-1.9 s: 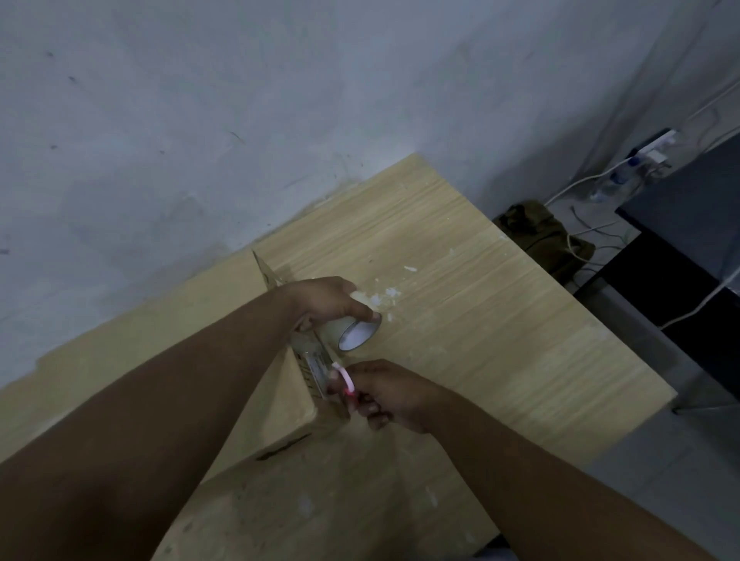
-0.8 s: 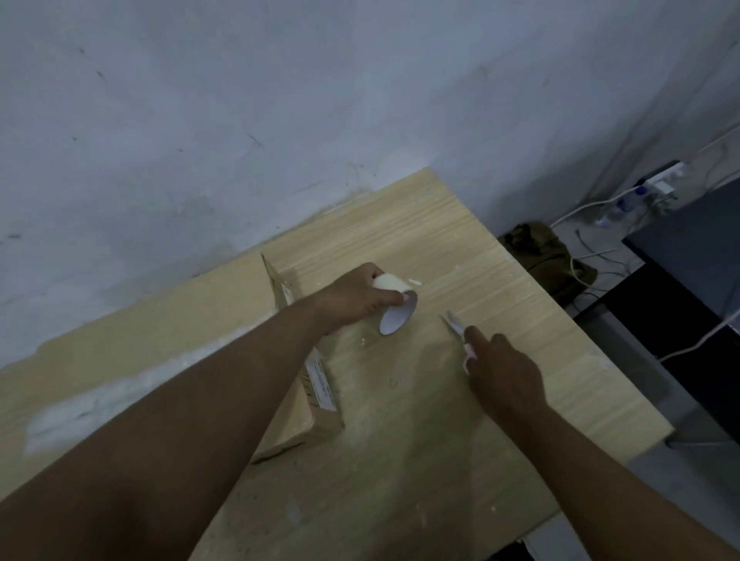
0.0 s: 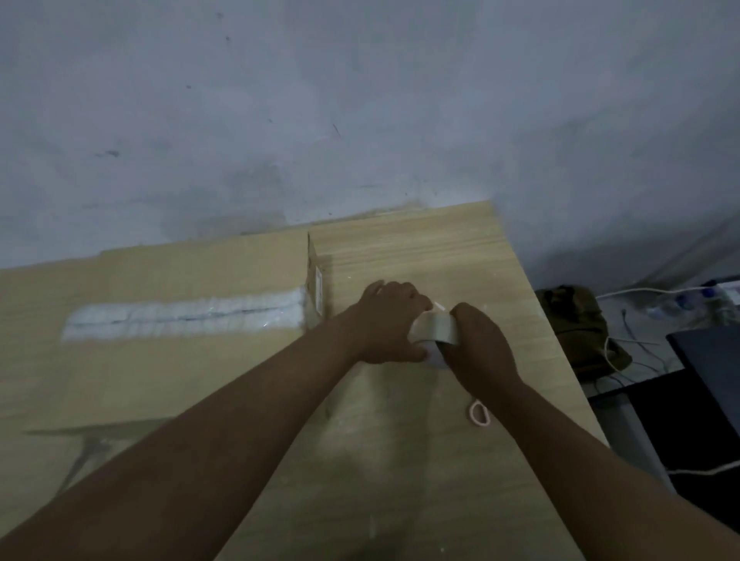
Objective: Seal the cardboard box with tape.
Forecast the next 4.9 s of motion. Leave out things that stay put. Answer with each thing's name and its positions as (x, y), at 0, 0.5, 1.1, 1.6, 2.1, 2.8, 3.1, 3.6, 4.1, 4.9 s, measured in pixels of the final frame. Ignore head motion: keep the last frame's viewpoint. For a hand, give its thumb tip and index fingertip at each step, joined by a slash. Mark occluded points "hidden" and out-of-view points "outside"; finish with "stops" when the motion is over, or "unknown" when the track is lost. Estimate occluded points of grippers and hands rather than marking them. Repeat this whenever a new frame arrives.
roll of clear tape: (435, 332) (454, 325) (459, 328) (468, 324) stops
left hand: (429, 346)/(432, 299) (349, 282)/(340, 272) (340, 271)/(338, 281) (304, 301)/(281, 258) (299, 312)/(282, 262) (299, 312)/(282, 260) (300, 312)/(282, 261) (285, 299)/(281, 260) (277, 293)/(284, 262) (128, 339)/(84, 314)
right hand: (438, 329)/(452, 330) (456, 306)/(473, 285) (447, 320)/(477, 292) (326, 340)/(310, 326) (328, 373)/(306, 347) (316, 358)/(294, 350) (316, 336)/(300, 358) (320, 317)/(286, 331) (296, 311)/(278, 322) (286, 308)/(294, 283)

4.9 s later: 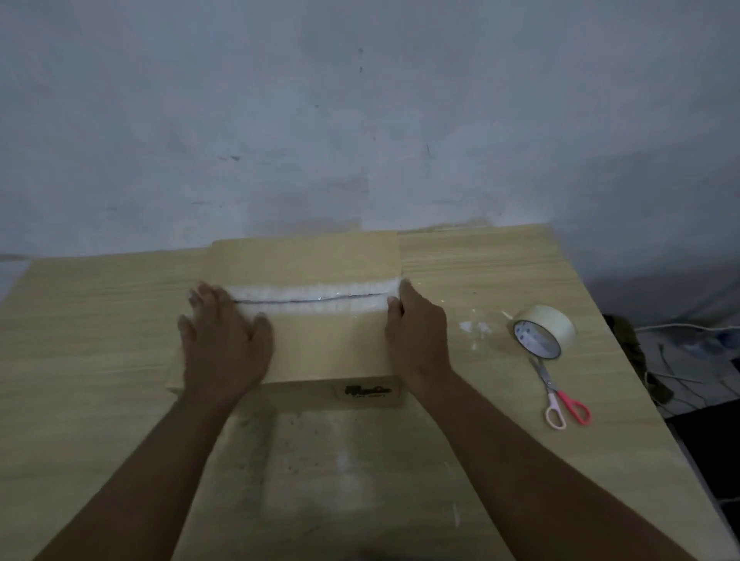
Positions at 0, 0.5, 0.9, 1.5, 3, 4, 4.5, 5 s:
left hand: (257, 314)/(215, 291) (224, 293)/(189, 286) (207, 285)/(204, 310) (206, 307)/(213, 306) (186, 328)/(222, 318) (189, 337)/(212, 320) (186, 327)/(198, 299) (246, 326)/(218, 291)
right hand: (398, 297)/(400, 277) (345, 302)/(360, 280) (342, 336)/(333, 315) (228, 308)/(218, 283) (162, 325)/(194, 322) (180, 338)/(196, 338) (173, 319)/(164, 303) (332, 311)/(324, 298)

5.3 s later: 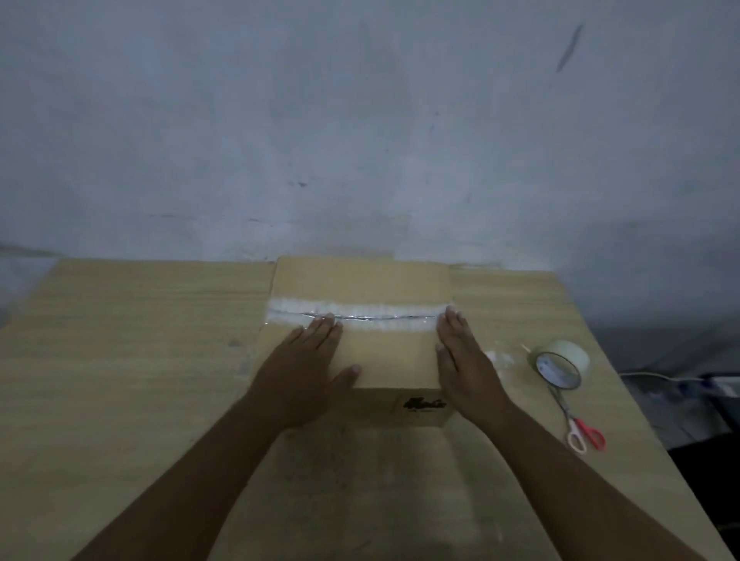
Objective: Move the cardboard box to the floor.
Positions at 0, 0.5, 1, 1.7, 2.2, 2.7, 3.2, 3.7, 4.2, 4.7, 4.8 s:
cardboard box: (361, 333) (368, 335) (362, 334) (365, 332) (379, 296) (487, 183) (649, 131) (145, 155) hidden hidden hidden
left hand: (362, 368)/(340, 320) (319, 325)/(297, 286) (278, 355)/(283, 341) (277, 328)/(276, 312) (298, 283)/(294, 259) (396, 110)/(385, 98) outside unknown
right hand: (438, 342)/(440, 313) (451, 339)/(434, 348) (451, 354)/(439, 358) (452, 342)/(445, 336) (492, 283)/(475, 284) (671, 129)/(657, 169) outside outside unknown

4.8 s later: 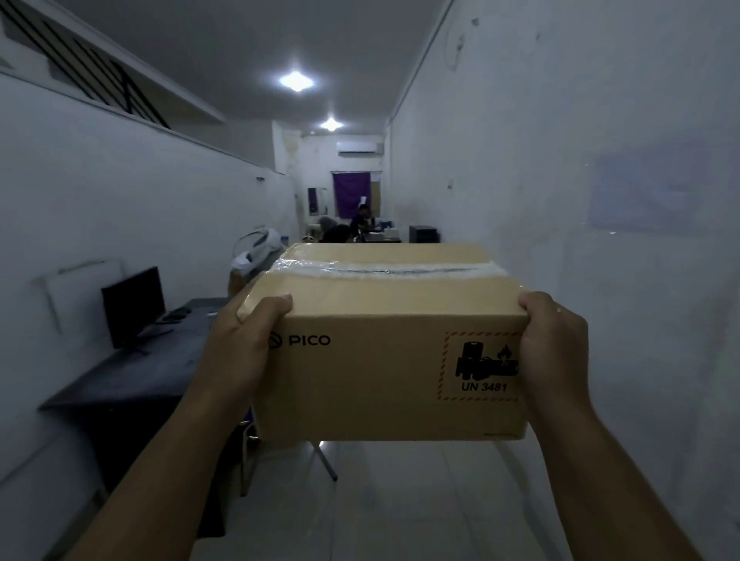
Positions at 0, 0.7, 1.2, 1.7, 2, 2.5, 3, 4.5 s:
cardboard box: (390, 339) (324, 271) (343, 254) (408, 238) (435, 241) (455, 243) (482, 272) (511, 529)
left hand: (284, 290)/(287, 271) (270, 245)/(272, 236) (306, 235)/(309, 231) (374, 222)/(378, 218) (407, 224)/(410, 221) (440, 225)/(444, 218) (471, 254)/(477, 247) (491, 495)/(498, 496)
right hand: (528, 289)/(532, 322) (402, 246)/(400, 260) (405, 239)/(395, 252) (461, 220)/(449, 231) (487, 228)/(474, 237) (496, 239)/(487, 246) (511, 274)/(512, 271) outside

